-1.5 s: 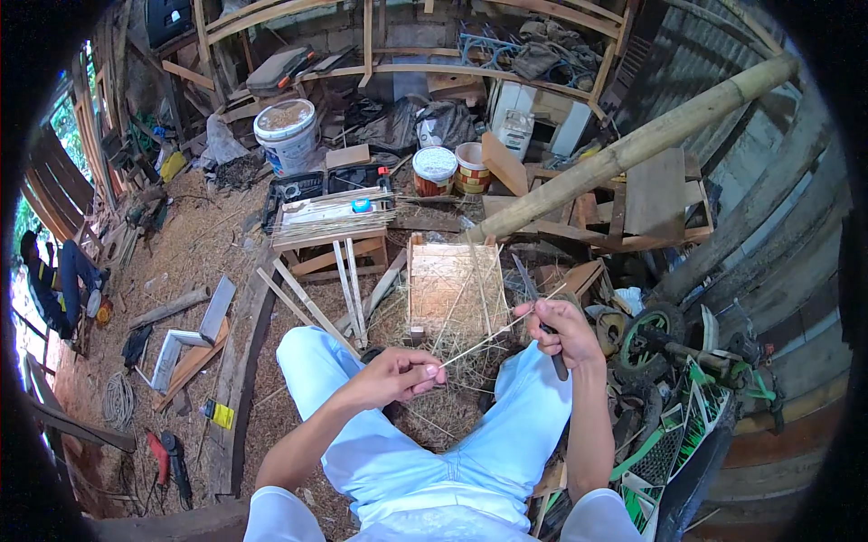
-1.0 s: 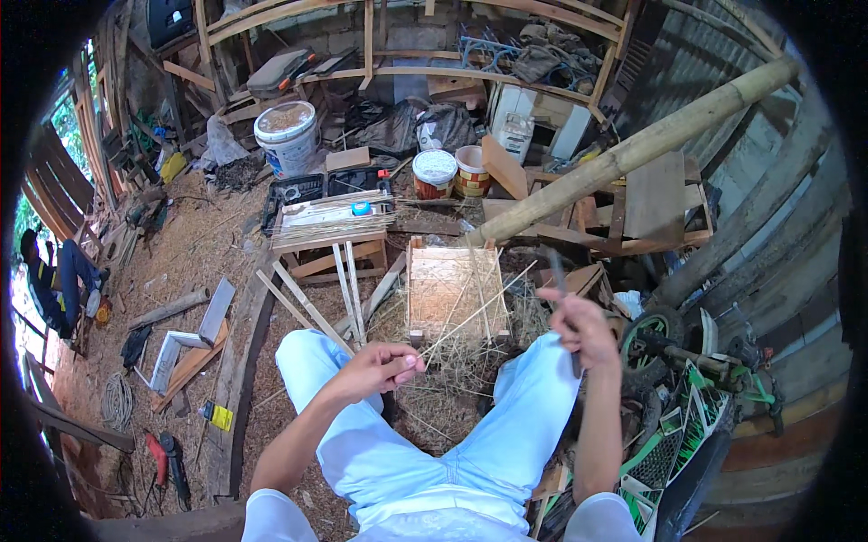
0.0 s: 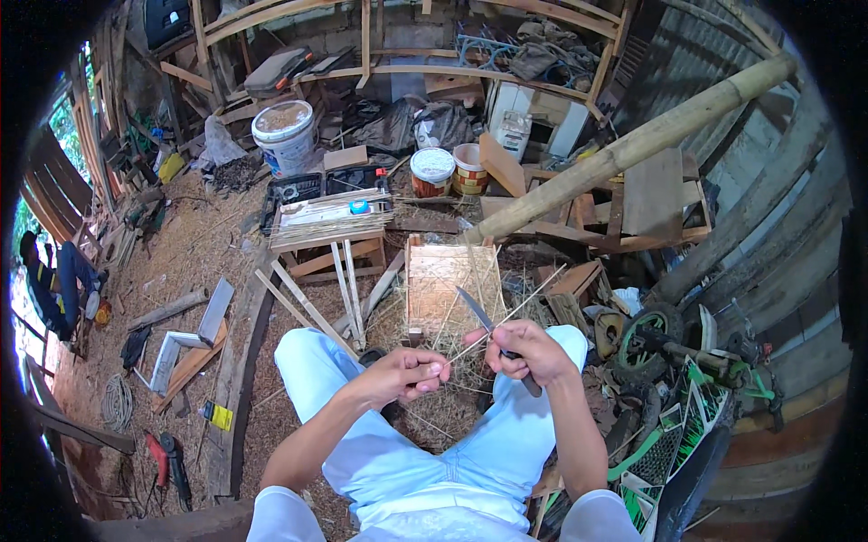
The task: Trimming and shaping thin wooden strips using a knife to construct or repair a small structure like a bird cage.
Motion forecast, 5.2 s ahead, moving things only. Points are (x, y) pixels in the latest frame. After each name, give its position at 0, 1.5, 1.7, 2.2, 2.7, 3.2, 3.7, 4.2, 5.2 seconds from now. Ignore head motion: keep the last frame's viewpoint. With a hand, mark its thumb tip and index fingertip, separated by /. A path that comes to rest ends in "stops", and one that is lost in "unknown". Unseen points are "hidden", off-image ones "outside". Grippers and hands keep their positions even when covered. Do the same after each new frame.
knife with dark handle: (494, 335) (513, 294) (485, 295) (465, 329) (458, 314) (436, 296) hidden hidden (486, 265)
thin shaved bamboo stick: (502, 318) (450, 237) (407, 227) (359, 236) (361, 267) (363, 252) (365, 243) (343, 224) hidden
left hand: (443, 361)/(445, 378) (419, 321)/(426, 323) (429, 304)/(432, 299) (370, 251)/(370, 244) (349, 253)/(349, 243) (300, 241)/(295, 237) (335, 252)/(342, 242) (322, 234)/(324, 227) (453, 297)/(448, 295)
right hand: (499, 327)/(471, 336) (506, 306)/(513, 284) (473, 311)/(477, 303) (460, 345)/(460, 344) (447, 337)/(451, 332) (436, 314)/(438, 310) (396, 241)/(398, 236) (365, 219)/(366, 216) (485, 276)/(492, 267)

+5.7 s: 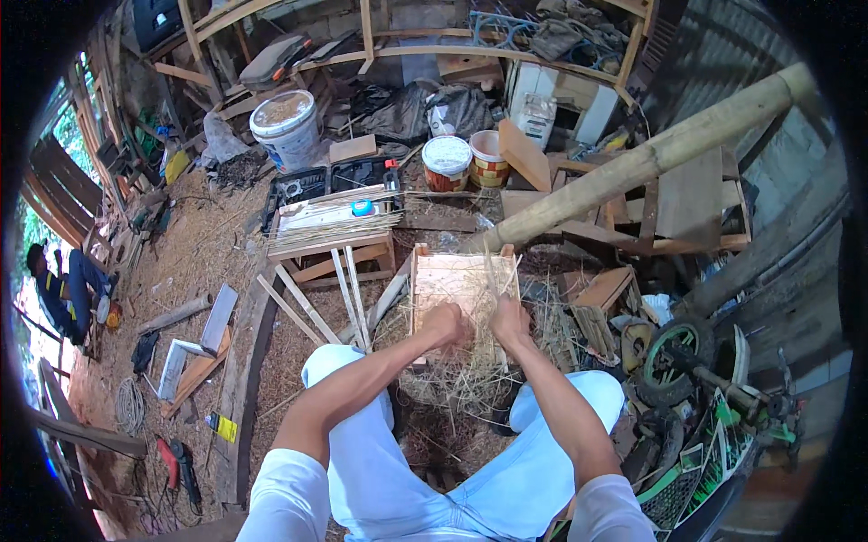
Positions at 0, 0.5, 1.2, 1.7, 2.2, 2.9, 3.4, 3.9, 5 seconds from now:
knife with dark handle: (513, 276) (524, 271) (452, 284) (488, 266) (455, 268) (470, 260) (452, 284) (452, 284) (446, 286)
flat bamboo strip: (494, 291) (514, 249) (427, 262) (412, 252) (428, 278) (429, 284) (444, 299) (440, 306) (446, 321)
left hand: (466, 327)/(449, 321) (473, 299)/(470, 301) (415, 186)/(410, 169) (412, 254)/(410, 238) (426, 289)/(421, 269) (436, 284)/(427, 256) (440, 311)/(438, 290) (439, 317)/(432, 296) (442, 323)/(436, 302)
right hand: (492, 310)/(501, 299) (510, 284)/(514, 281) (446, 303)/(450, 292) (496, 290)/(500, 268) (456, 307)/(450, 288) (474, 289)/(473, 260) (464, 325)/(467, 325) (460, 332)/(463, 336) (460, 333)/(460, 339)

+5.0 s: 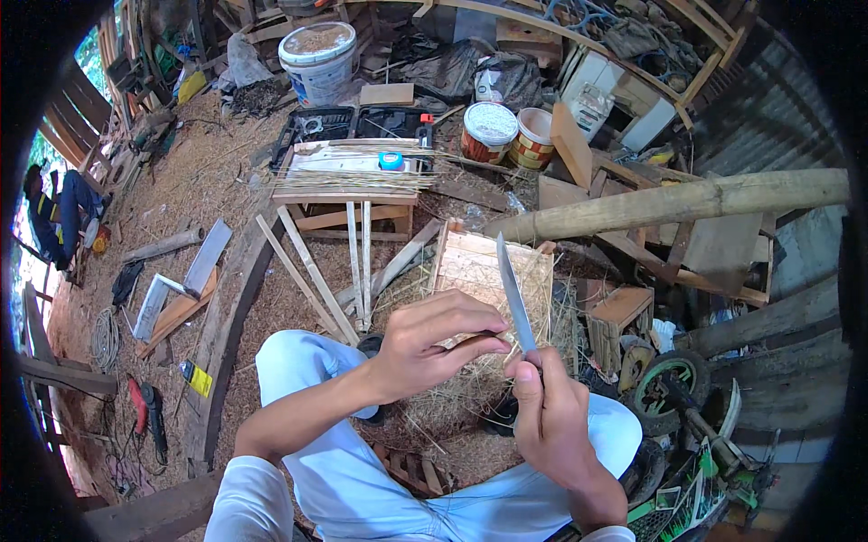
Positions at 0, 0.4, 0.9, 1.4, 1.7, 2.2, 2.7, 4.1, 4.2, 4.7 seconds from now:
knife with dark handle: (515, 301) (510, 306) (510, 307) (517, 303) (509, 308) (510, 312) (504, 305) (471, 333) (463, 344) (467, 347)
flat bamboo strip: (510, 347) (512, 349) (511, 349) (512, 349) (510, 350) (512, 351) (509, 338) (487, 360) (486, 364) (490, 368)
left hand: (501, 345)/(504, 321) (501, 347)/(506, 321) (501, 347)/(506, 321) (502, 345)/(507, 320) (503, 346)/(506, 321) (505, 346)/(507, 322) (498, 333)/(503, 316) (474, 352)/(475, 343) (475, 363)/(470, 361) (478, 365)/(471, 363)
right hand: (524, 366)/(518, 368) (516, 370)/(519, 370) (513, 370)/(519, 369) (524, 366)/(521, 370) (515, 371)/(521, 372) (511, 373)/(527, 373) (516, 362)/(529, 360) (488, 391)/(507, 395) (488, 402)/(511, 408) (485, 404)/(506, 409)

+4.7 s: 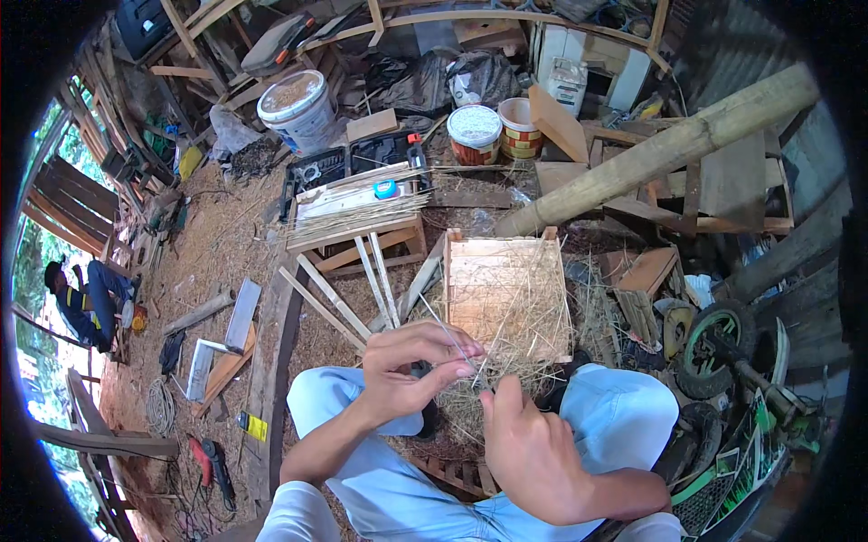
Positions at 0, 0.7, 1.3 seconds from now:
left hand: (470, 365)/(462, 364) (546, 255)/(527, 174) (594, 240)/(609, 144)
right hand: (484, 401)/(508, 403) (484, 384)/(499, 375) (490, 377)/(498, 369)

